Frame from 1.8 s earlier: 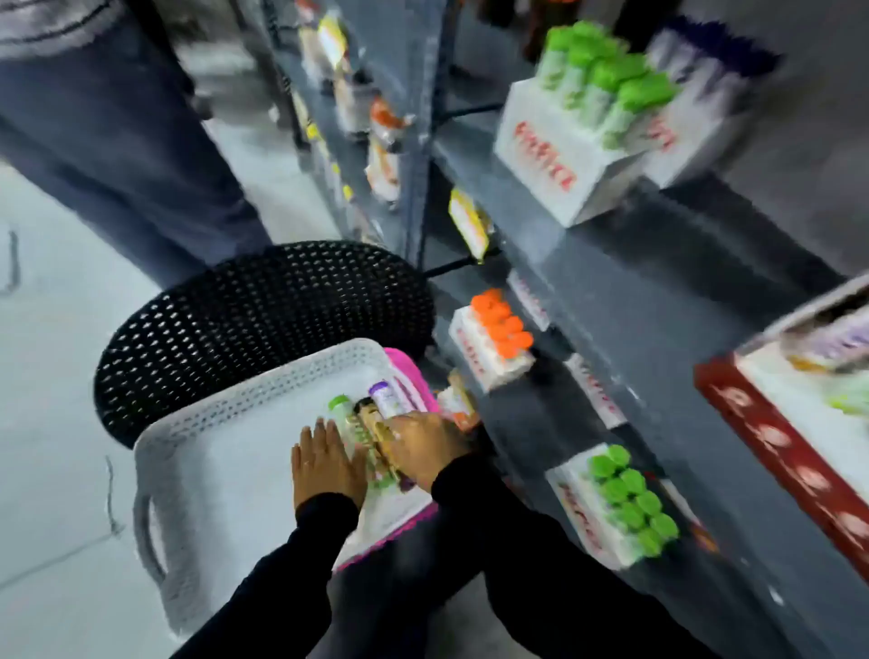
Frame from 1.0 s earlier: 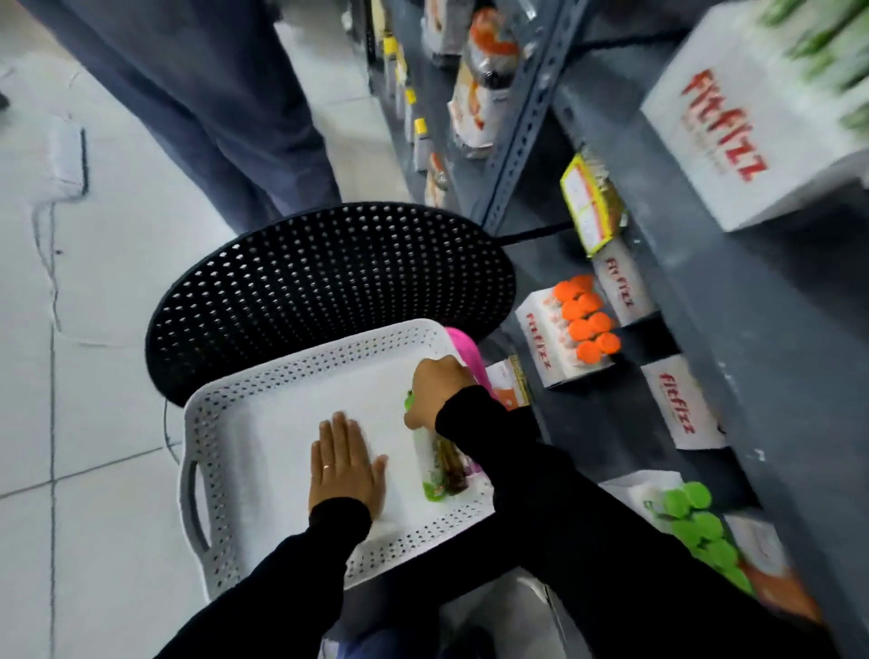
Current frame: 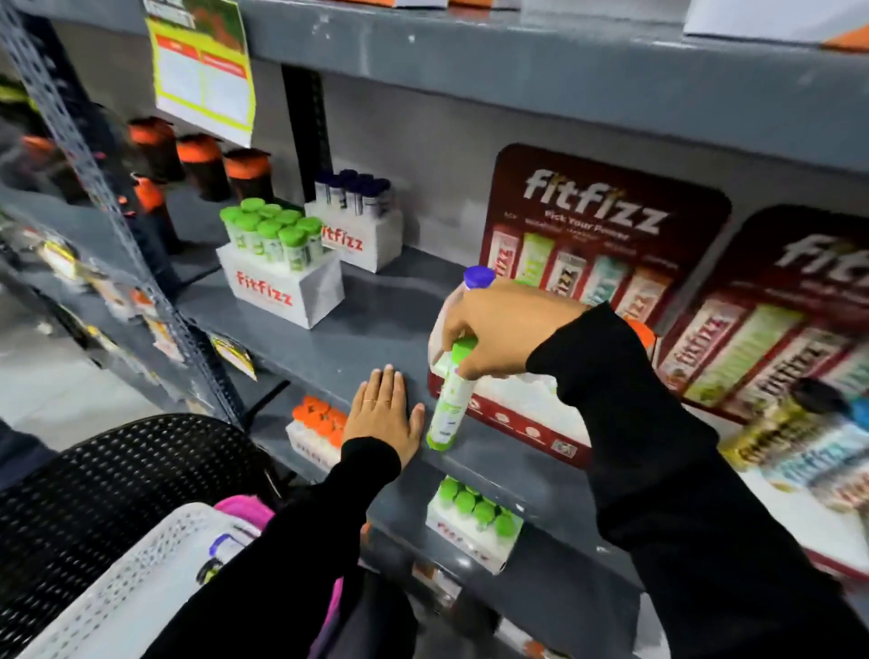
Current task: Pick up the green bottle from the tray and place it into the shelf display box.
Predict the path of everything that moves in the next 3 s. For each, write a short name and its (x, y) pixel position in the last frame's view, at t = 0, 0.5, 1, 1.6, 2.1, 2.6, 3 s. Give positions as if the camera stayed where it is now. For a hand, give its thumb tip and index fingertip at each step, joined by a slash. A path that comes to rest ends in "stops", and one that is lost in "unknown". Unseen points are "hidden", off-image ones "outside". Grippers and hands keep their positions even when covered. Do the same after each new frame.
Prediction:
green fitfizz tube: (454, 394) (488, 383) (640, 368) (746, 402) (745, 402) (740, 414) (732, 402)
right hand: (462, 360)/(449, 353) (484, 346)/(480, 310) (634, 308)/(635, 291) (758, 361)/(761, 333) (745, 359)/(760, 330) (754, 386)/(761, 360) (583, 324)/(570, 311)

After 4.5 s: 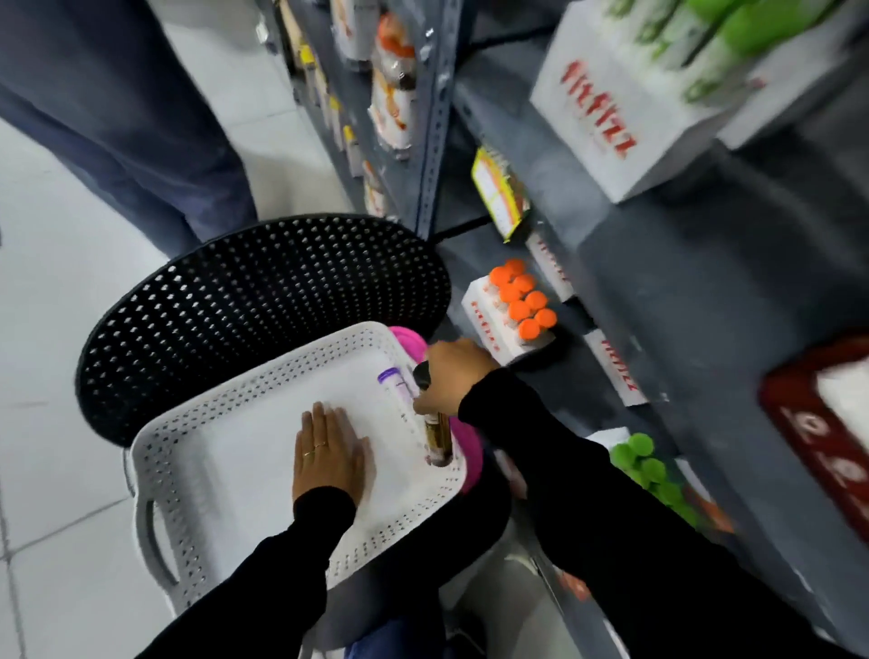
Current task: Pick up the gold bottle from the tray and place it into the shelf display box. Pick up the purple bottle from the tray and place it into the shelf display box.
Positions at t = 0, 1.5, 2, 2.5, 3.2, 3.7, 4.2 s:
gold fitfizz tube with black cap: (434, 421) outside outside outside stops
purple-capped fitfizz tube: (403, 405) (403, 405) (403, 405) (403, 405) (403, 405) (413, 420) (424, 437)
left hand: (359, 433)/(324, 404) (723, 377)/(707, 318) (717, 376)/(712, 318) (720, 378)/(716, 319) (534, 402)/(523, 355) (332, 488)/(309, 462) (338, 479)/(313, 461)
right hand: (414, 400)/(435, 392) outside outside outside (607, 322)/(600, 314) (390, 403)/(392, 398) (399, 391)/(402, 375)

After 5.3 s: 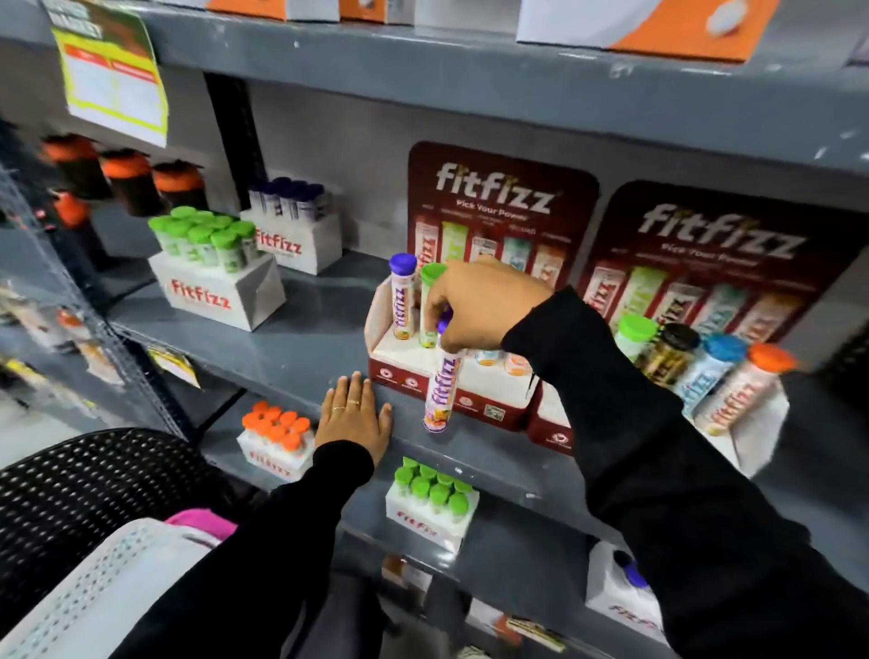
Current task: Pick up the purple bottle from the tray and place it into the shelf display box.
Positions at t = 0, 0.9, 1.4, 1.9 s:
purple-capped fitfizz tube: (443, 378) (589, 333) (581, 343) (579, 346)
right hand: (444, 327)/(433, 327) (601, 282)/(596, 258) (599, 295)/(607, 277) (608, 276)/(604, 257)

